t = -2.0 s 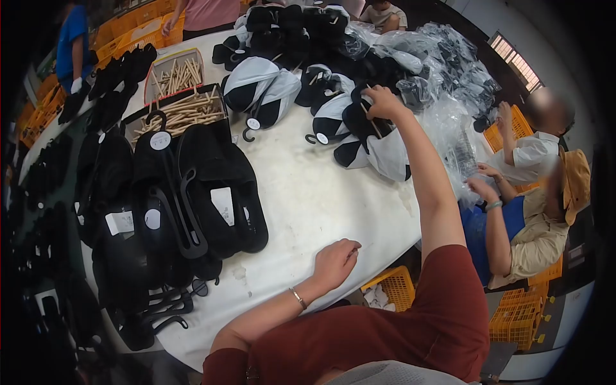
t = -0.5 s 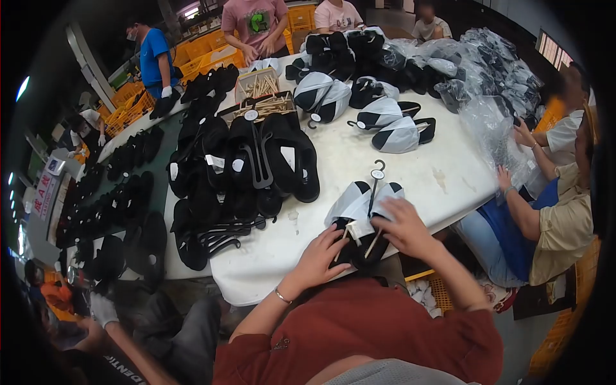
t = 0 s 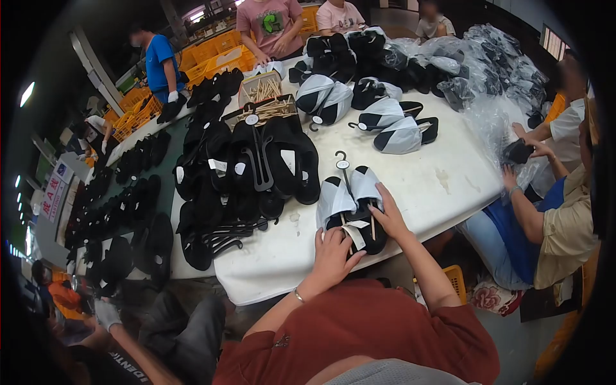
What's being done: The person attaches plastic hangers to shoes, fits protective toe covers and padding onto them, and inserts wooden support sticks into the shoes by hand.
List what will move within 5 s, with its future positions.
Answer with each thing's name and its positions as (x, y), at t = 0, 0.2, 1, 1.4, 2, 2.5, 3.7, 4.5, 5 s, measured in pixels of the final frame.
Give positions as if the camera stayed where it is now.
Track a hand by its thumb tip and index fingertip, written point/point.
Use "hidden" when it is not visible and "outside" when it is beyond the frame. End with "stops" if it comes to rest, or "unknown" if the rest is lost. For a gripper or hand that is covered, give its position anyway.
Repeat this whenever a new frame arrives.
black loafer with white tag: (337, 214) (338, 215) (344, 216) (342, 229) stops
bent wooden support stick: (343, 221) (343, 221) (347, 219) (353, 226) (389, 282) (372, 266) (374, 255) (311, 218) (315, 187)
bent wooden support stick: (372, 223) (374, 221) (379, 219) (381, 221) (376, 219) (374, 238) (362, 238) (310, 218) (317, 202)
left hand: (361, 252)/(353, 241) (356, 253)/(352, 244) (356, 256)/(348, 247) (348, 227)/(346, 229) (389, 290)/(399, 274) (379, 269)/(384, 253) (380, 256)/(382, 255) (314, 222)/(313, 204) (298, 201)/(278, 179)
right hand: (372, 208)/(379, 185) (381, 207)/(383, 190) (383, 203)/(382, 192) (382, 203)/(383, 193) (387, 232)/(378, 231) (383, 245)/(382, 239) (377, 244)/(376, 238) (347, 245)/(342, 227) (343, 221)/(343, 219)

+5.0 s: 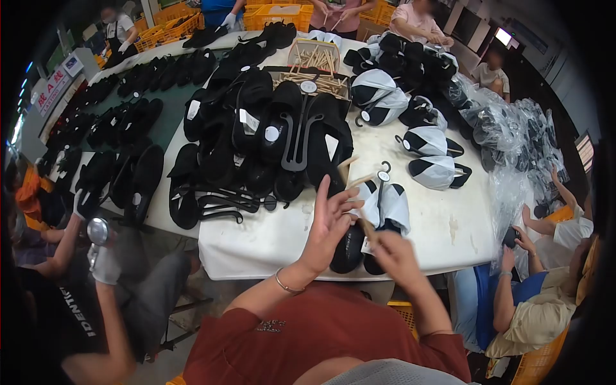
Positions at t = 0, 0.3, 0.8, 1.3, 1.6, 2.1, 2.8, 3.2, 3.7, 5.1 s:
black loafer with white tag: (352, 241) (350, 219) (347, 207) (344, 211) (346, 225) (354, 228) (362, 216) (361, 214) (367, 227) (367, 227)
black loafer: (390, 221) (390, 221) (390, 221) (390, 221) (390, 221) (387, 238) (394, 226) (397, 238) stops
black plastic shoe hanger: (381, 196) (381, 196) (381, 196) (381, 196) (381, 196) (381, 202) (386, 205) (381, 267) (378, 296) (378, 296)
bent wooden support stick: (358, 197) (390, 97) (303, 70) hidden hidden hidden hidden hidden hidden hidden
bent wooden support stick: (367, 223) (390, 99) (302, 69) hidden hidden hidden hidden hidden hidden hidden
crumpled white paper wad: hidden hidden hidden hidden hidden (361, 213) (361, 213) (361, 213) (361, 213) (377, 192)
crumpled white paper wad: hidden hidden hidden hidden hidden hidden hidden (399, 235) (399, 235) (432, 229)
left hand: (348, 215)/(327, 175) (340, 220)/(347, 212) (339, 228)/(344, 218) (338, 227)/(339, 219) (337, 235)/(341, 232) (363, 271)/(373, 255) (383, 269)/(389, 241) (361, 259)/(358, 225) (331, 229)/(338, 208) (370, 183)/(376, 178)
right hand: (373, 246)/(372, 243) (398, 129)/(402, 132) (317, 79)/(318, 76) (372, 112)/(369, 106) (414, 189)/(412, 182) (387, 233)/(385, 224) (376, 235)/(387, 233) (384, 296)/(399, 301) (394, 288)/(397, 280) (437, 224)/(434, 208)

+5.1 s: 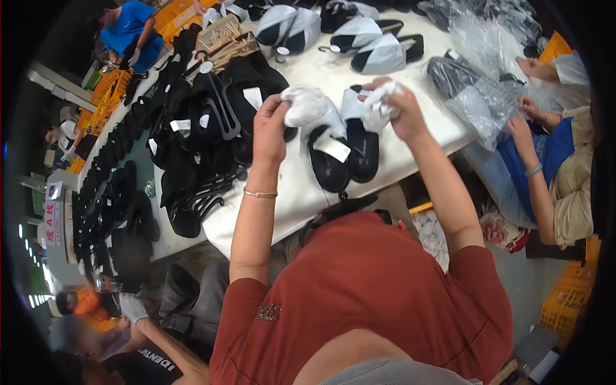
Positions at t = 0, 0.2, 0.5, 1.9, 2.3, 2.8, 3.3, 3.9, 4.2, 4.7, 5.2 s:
black loafer with white tag: (326, 149) (326, 149) (326, 149) (326, 149) (326, 149) (326, 149) (326, 149) (317, 141) (314, 142) (334, 144) (332, 129)
black loafer: (362, 140) (362, 140) (362, 140) (363, 129) (364, 130) (395, 137) (381, 136) stops
crumpled white paper wad: (302, 106) (352, 126) (432, 177) hidden hidden hidden hidden hidden hidden hidden hidden
crumpled white paper wad: (381, 106) (375, 140) (438, 190) hidden hidden hidden hidden hidden hidden hidden hidden
white tissue wrap: (354, 104) (354, 104) (354, 104) (354, 109) (366, 111) (388, 90) (418, 40) (355, 92) (354, 60) (353, 8) (341, 22)
white tissue wrap: (329, 120) (329, 120) (329, 120) (329, 120) (329, 120) (329, 120) (329, 120) (320, 125) (337, 117) (346, 89) (403, 82)
left hand: (287, 102)/(292, 95) (338, 116)/(336, 111) (400, 169)/(407, 154) (379, 159)/(368, 149) (375, 154)/(366, 154) (386, 171)/(381, 171) (370, 172)/(366, 151) (338, 169)/(329, 152) (325, 170)/(321, 152) (332, 187)/(333, 168) (334, 153)/(330, 134)
right hand: (383, 98)/(372, 85) (372, 142)/(358, 99) (430, 182)/(431, 154) (370, 116)/(363, 111) (398, 126)/(395, 121) (406, 54)/(402, 49) outside (349, 129)/(341, 123) (379, 99)/(384, 91) (362, 6)/(355, 4) outside

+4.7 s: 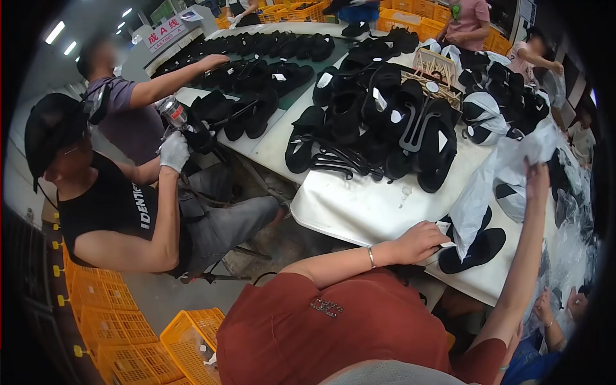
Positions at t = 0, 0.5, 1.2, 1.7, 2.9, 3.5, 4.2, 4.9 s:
black loafer with white tag: (457, 226) (460, 216) (452, 221) (452, 221) (452, 221) (452, 221) (461, 222) (465, 216)
black plastic shoe hanger: hidden hidden hidden hidden (418, 274) (402, 268) (471, 237) (481, 226)
white tissue wrap: (529, 154) (522, 159) (557, 262) (577, 271) hidden hidden hidden hidden
white tissue wrap: (476, 197) (511, 230) (552, 284) (578, 285) hidden hidden hidden hidden
left hand: (433, 250)/(449, 241) (454, 232)/(465, 220) (433, 211)/(438, 212) (434, 216)/(439, 214) (406, 251)/(416, 240) (397, 269)/(415, 254) (448, 258)/(453, 221) (467, 255)/(459, 241)

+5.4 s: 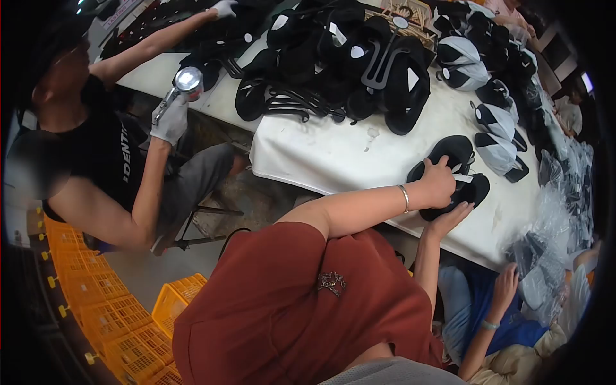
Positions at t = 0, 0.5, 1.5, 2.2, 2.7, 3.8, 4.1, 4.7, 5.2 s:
black loafer with white tag: (443, 159) (412, 159) (327, 2) hidden hidden hidden hidden hidden hidden
black loafer: (462, 195) (437, 189) (344, 14) hidden hidden hidden hidden hidden hidden
black plastic shoe hanger: (464, 168) (408, 160) hidden hidden hidden hidden hidden hidden hidden
tissue-wrapped pair of black shoes on hanger: hidden hidden hidden hidden hidden (521, 150) (529, 139) (484, 176) (432, 171)
left hand: (444, 196)/(441, 188) (397, 188)/(398, 174) (322, 5)/(308, 10) (449, 128)/(455, 109) (441, 164)/(446, 150) (439, 162)/(447, 149) (439, 162)/(445, 150) (410, 131)/(424, 141) (384, 161)/(389, 158)
right hand: (467, 204)/(472, 202) (468, 231)/(478, 214) (434, 199)/(439, 189) (437, 201)/(443, 192) (520, 161)/(523, 152) (535, 184)/(529, 181) (549, 168)/(544, 162) (526, 152)/(516, 151) (473, 109)/(476, 106)

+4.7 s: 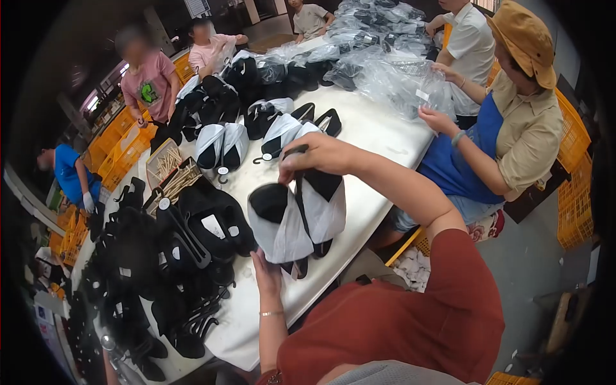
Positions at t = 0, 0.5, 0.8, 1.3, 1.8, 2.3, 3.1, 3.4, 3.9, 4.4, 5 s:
tissue-wrapped pair of black shoes on hanger: (298, 217) (294, 238) (295, 243) (295, 244) (294, 250) (293, 244) (289, 247) stops
bent wooden support stick: hidden (302, 277) (293, 268) (294, 268) (290, 271) (279, 273) (255, 277) (307, 294) (312, 262) (143, 171) hidden
bent wooden support stick: hidden (325, 254) (318, 247) (319, 247) (312, 243) (310, 251) (305, 269) (309, 266) (316, 262) (146, 171) hidden
left hand: (250, 252)/(266, 236) (267, 286)/(270, 272) (286, 287)/(273, 273) (291, 285)/(273, 271) (298, 293)/(295, 283) (299, 291)/(299, 283) (264, 282)/(258, 284) (311, 302)/(297, 289) (299, 297)/(297, 286) (129, 198)/(129, 196) (140, 191)/(132, 177)
right hand: (284, 165)/(282, 175) (250, 178)/(250, 170) (292, 209)/(287, 192) (322, 234)/(321, 215) (326, 270)/(324, 260) (333, 268)/(330, 259) (301, 267)/(281, 264) (302, 295)/(291, 295) (316, 247)/(311, 244) (338, 230)/(329, 221) (339, 232)/(329, 223)

